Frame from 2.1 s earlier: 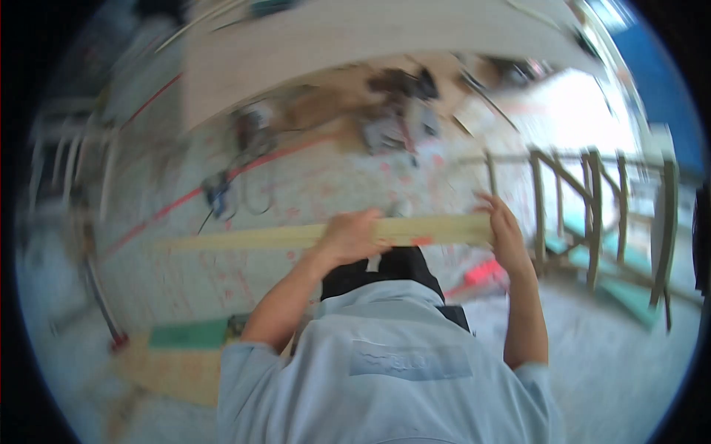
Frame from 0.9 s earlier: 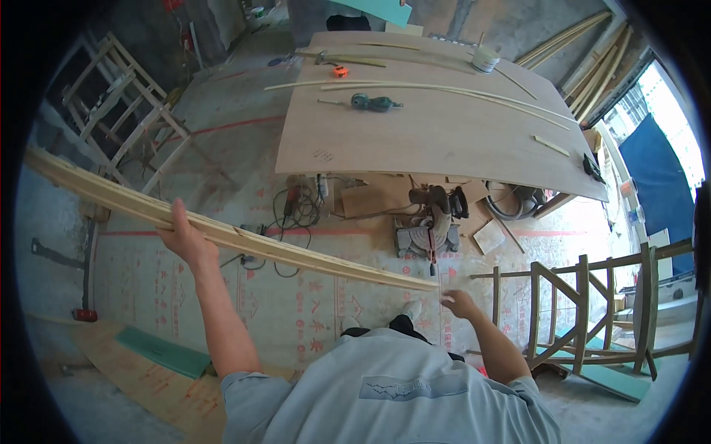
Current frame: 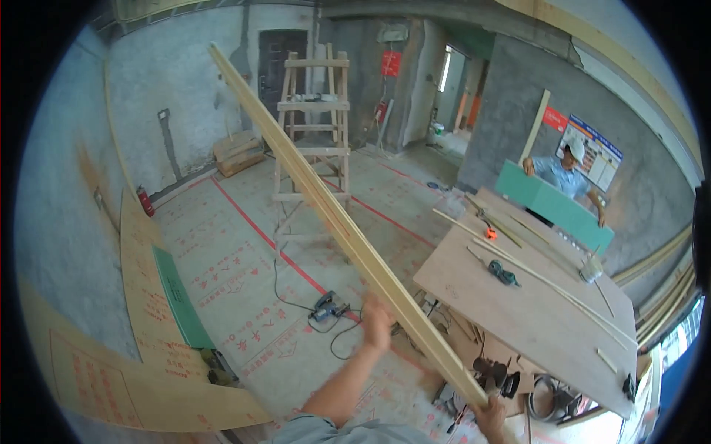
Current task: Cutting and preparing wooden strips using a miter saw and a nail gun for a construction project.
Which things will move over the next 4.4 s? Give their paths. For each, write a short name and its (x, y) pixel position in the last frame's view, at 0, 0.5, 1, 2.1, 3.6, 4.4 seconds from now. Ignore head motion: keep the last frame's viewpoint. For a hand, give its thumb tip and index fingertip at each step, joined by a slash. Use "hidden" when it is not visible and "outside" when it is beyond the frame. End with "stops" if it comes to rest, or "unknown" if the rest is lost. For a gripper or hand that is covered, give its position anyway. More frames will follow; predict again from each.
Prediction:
bundle of long wooden strips: (361, 253) (424, 190) (496, 204) (465, 403) (373, 374) (369, 376)
left hand: (388, 296)/(388, 285) (449, 236)/(434, 222) (471, 269)/(468, 246) (369, 366)/(355, 365) (386, 388)/(375, 378) (388, 397)/(386, 386)
right hand: (468, 407)/(484, 405) (440, 393)/(450, 395) (551, 331)/(541, 330) (613, 409)/(617, 408) outside outside

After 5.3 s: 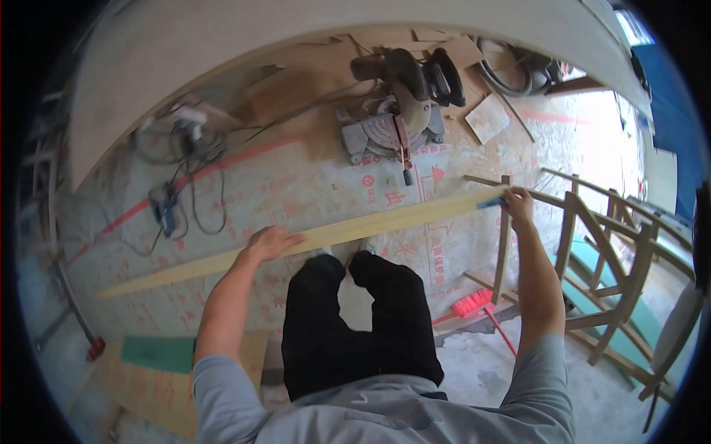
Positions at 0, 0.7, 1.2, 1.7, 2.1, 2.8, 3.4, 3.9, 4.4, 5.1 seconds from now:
bundle of long wooden strips: (291, 243) (273, 162) (274, 159) (282, 155) (290, 153) (289, 153) (288, 153) stops
miter saw: (400, 100) (400, 100) (400, 100) (400, 100) (406, 102) (399, 109) (399, 115) (399, 117) stops
left hand: (302, 239)/(283, 248) (257, 165)/(243, 173) (253, 163)/(241, 172) (332, 146)/(326, 134) (341, 145)/(335, 133) stops
right hand: (504, 187)/(506, 188) (399, 125)/(406, 125) (395, 123)/(398, 121) (395, 121)/(398, 121) (464, 95)/(469, 90) (449, 106)/(456, 99) (464, 111)/(455, 109) (465, 113)/(455, 110) (465, 117)/(456, 114) (465, 124)/(457, 119)

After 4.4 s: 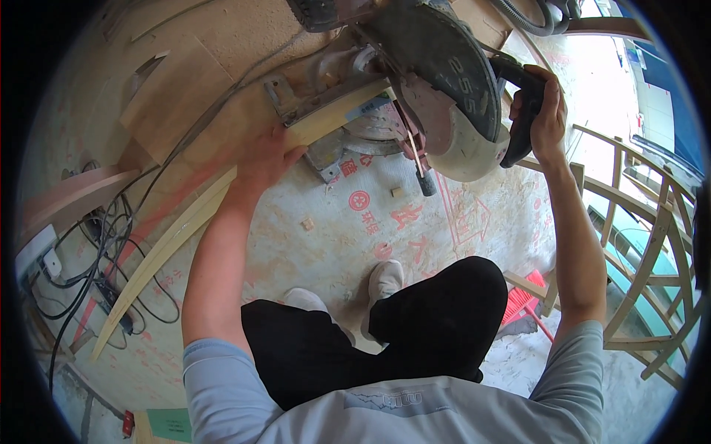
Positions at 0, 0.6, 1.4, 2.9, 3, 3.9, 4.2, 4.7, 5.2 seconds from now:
miter saw: (413, 80) (413, 82) (419, 54) (404, 48) stops
right hand: (553, 80)/(523, 69) (549, 92)/(521, 78) outside unknown

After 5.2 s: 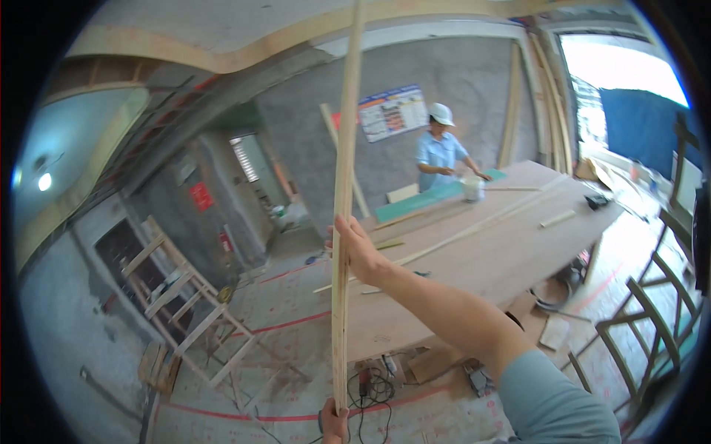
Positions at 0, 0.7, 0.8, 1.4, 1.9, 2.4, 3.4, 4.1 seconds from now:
bundle of long wooden strips: (341, 250) (417, 367) (413, 387) (454, 417) (488, 394) (492, 396) (498, 387) (498, 381)
left hand: (340, 406)/(336, 402) (419, 385)/(415, 355) (402, 410)/(403, 381) outside/(405, 430) (449, 429)/(454, 418) (450, 433)/(454, 425) (436, 434)/(444, 423) (444, 429)/(449, 415)
right hand: (344, 226)/(341, 225) (446, 392)/(448, 389) (528, 335)/(529, 331) (586, 296)/(590, 280) (578, 298)/(589, 286) (584, 304)/(591, 291) (584, 311)/(591, 301) (578, 308)/(583, 293)

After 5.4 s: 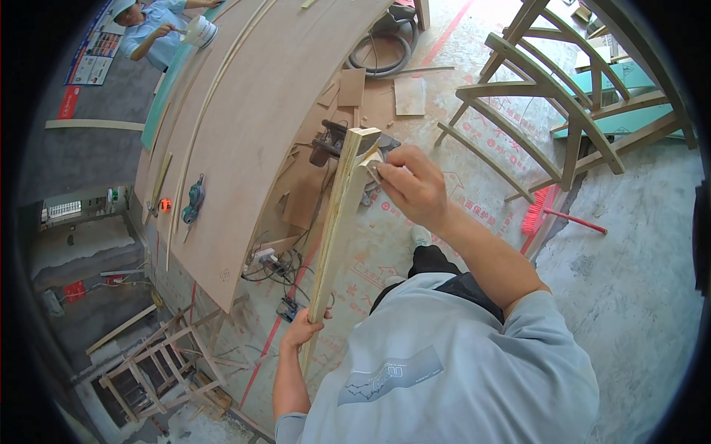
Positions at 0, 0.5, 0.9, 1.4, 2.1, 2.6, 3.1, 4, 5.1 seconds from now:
bundle of long wooden strips: (317, 309) (312, 304) (313, 301) (328, 282) (349, 269) (332, 241) (331, 231) stops
miter saw: (339, 150) (339, 150) (339, 150) (339, 150) (339, 150) (339, 150) (339, 150) (339, 150) (344, 172)
thin wood sliver: hidden hidden hidden hidden hidden (384, 176) (384, 176) (386, 173) (416, 168)
left hand: (322, 328)/(330, 309) (314, 323)/(325, 305) (320, 319)/(330, 305) (344, 300)/(336, 280) (361, 274)/(355, 265) (342, 244)/(332, 241) (338, 237)/(329, 232) (353, 201)/(343, 198) (354, 201)/(345, 197)
right hand: (381, 178)/(383, 169) (351, 208)/(345, 196) (364, 134)/(377, 116) (375, 112)/(382, 122) (428, 144)/(430, 144) (379, 164)/(381, 163) (370, 159)/(368, 152) (408, 171)/(411, 170) (356, 129)/(358, 126)

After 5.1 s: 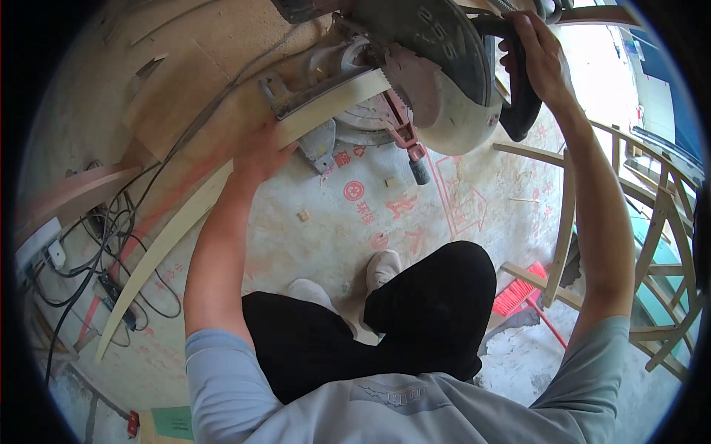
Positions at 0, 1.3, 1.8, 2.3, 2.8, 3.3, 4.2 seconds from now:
bundle of long wooden strips: (213, 189) (209, 193) (209, 195) (214, 190) (211, 225) (264, 407) hidden
miter saw: (405, 67) (397, 70) (390, 61) (389, 55) (400, 36) (450, 55) (450, 55)
left hand: (294, 143)/(278, 123) (295, 144)/(276, 120) (296, 143)/(278, 120) (296, 142)/(280, 121) (293, 178)/(284, 155) (317, 393)/(304, 371) unknown
right hand: (513, 16)/(500, 14) (536, 52)/(503, 46) (530, 69)/(501, 59) (522, 79)/(495, 68) outside (585, 306)/(579, 293) unknown

